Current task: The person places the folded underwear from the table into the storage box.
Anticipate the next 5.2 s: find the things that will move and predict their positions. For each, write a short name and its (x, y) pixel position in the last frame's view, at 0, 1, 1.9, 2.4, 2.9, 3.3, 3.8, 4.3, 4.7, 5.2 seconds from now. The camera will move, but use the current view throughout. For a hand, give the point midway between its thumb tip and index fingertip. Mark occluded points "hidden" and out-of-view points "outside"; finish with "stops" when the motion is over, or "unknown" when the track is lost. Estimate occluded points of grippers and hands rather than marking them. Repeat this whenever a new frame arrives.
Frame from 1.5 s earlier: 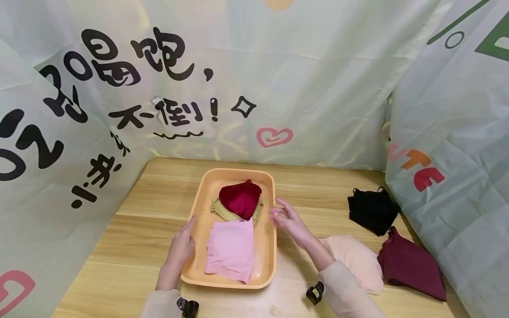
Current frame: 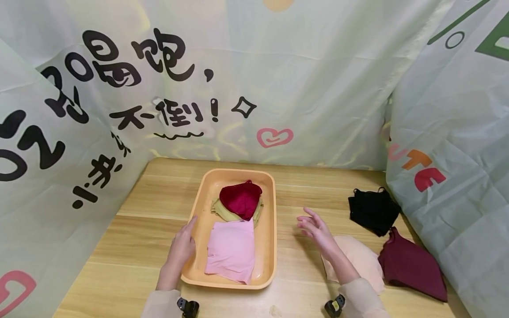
folded peach bra: (359, 260) (359, 260) (359, 260) (359, 260) (359, 260) (359, 260) (359, 260) (349, 263) stops
right hand: (308, 216) (324, 213) (342, 220) (351, 223) (361, 228) (366, 234) (367, 246) (361, 249) stops

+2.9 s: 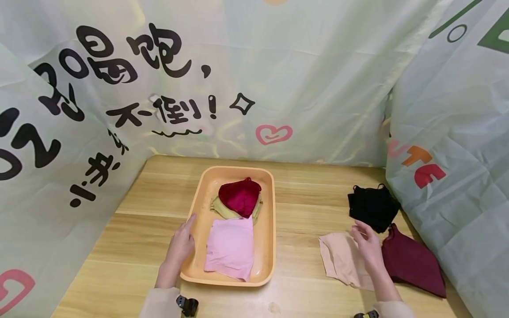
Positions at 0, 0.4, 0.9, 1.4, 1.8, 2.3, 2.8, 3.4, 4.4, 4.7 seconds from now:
folded peach bra: (349, 260) (349, 260) (349, 260) (347, 262) (347, 262) (345, 265) (343, 258) (336, 247) (312, 233) (305, 232)
right hand: (360, 226) (365, 231) (366, 243) (360, 246) (357, 245) (358, 246) (360, 238) (355, 229) (331, 218) (324, 217)

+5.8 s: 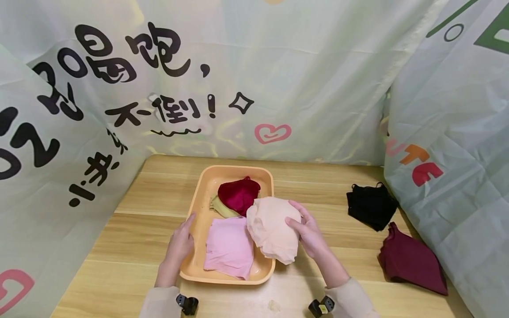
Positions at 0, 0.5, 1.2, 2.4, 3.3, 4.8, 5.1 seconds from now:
folded peach bra: (274, 228) (261, 230) (248, 234) (230, 245) stops
right hand: (293, 211) (278, 212) (264, 215) (242, 228) (244, 234) (282, 219) (291, 217)

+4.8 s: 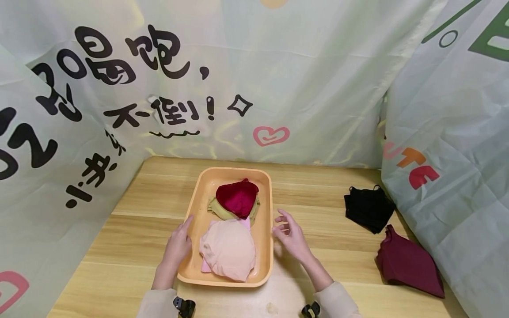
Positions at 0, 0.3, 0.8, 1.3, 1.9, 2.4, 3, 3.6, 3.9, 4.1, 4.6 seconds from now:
right hand: (280, 221) (289, 219) (307, 219) (324, 228) (347, 236) (369, 239) (392, 237) (408, 242) (415, 245) (417, 247) (418, 250)

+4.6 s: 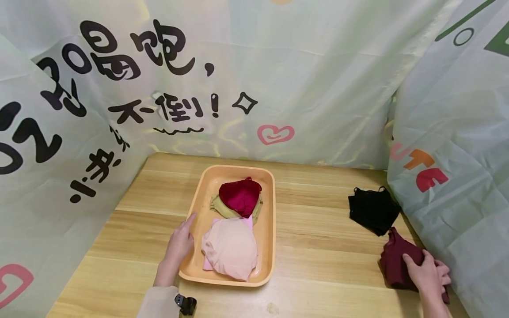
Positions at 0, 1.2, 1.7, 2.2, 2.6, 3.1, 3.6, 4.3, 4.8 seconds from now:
folded plum bra: (410, 267) hidden hidden (384, 257) (383, 253) (376, 248) (366, 244) (344, 235) (324, 233)

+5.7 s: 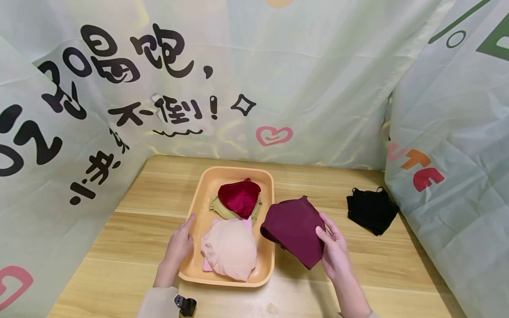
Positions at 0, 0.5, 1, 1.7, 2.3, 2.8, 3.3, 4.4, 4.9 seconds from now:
folded plum bra: (294, 229) (282, 227) (270, 228) (255, 234) (239, 245) (230, 249) (225, 248) stops
right hand: (323, 221) (309, 219) (298, 219) (279, 223) (262, 232) (252, 234) (248, 233) (248, 230) (244, 233)

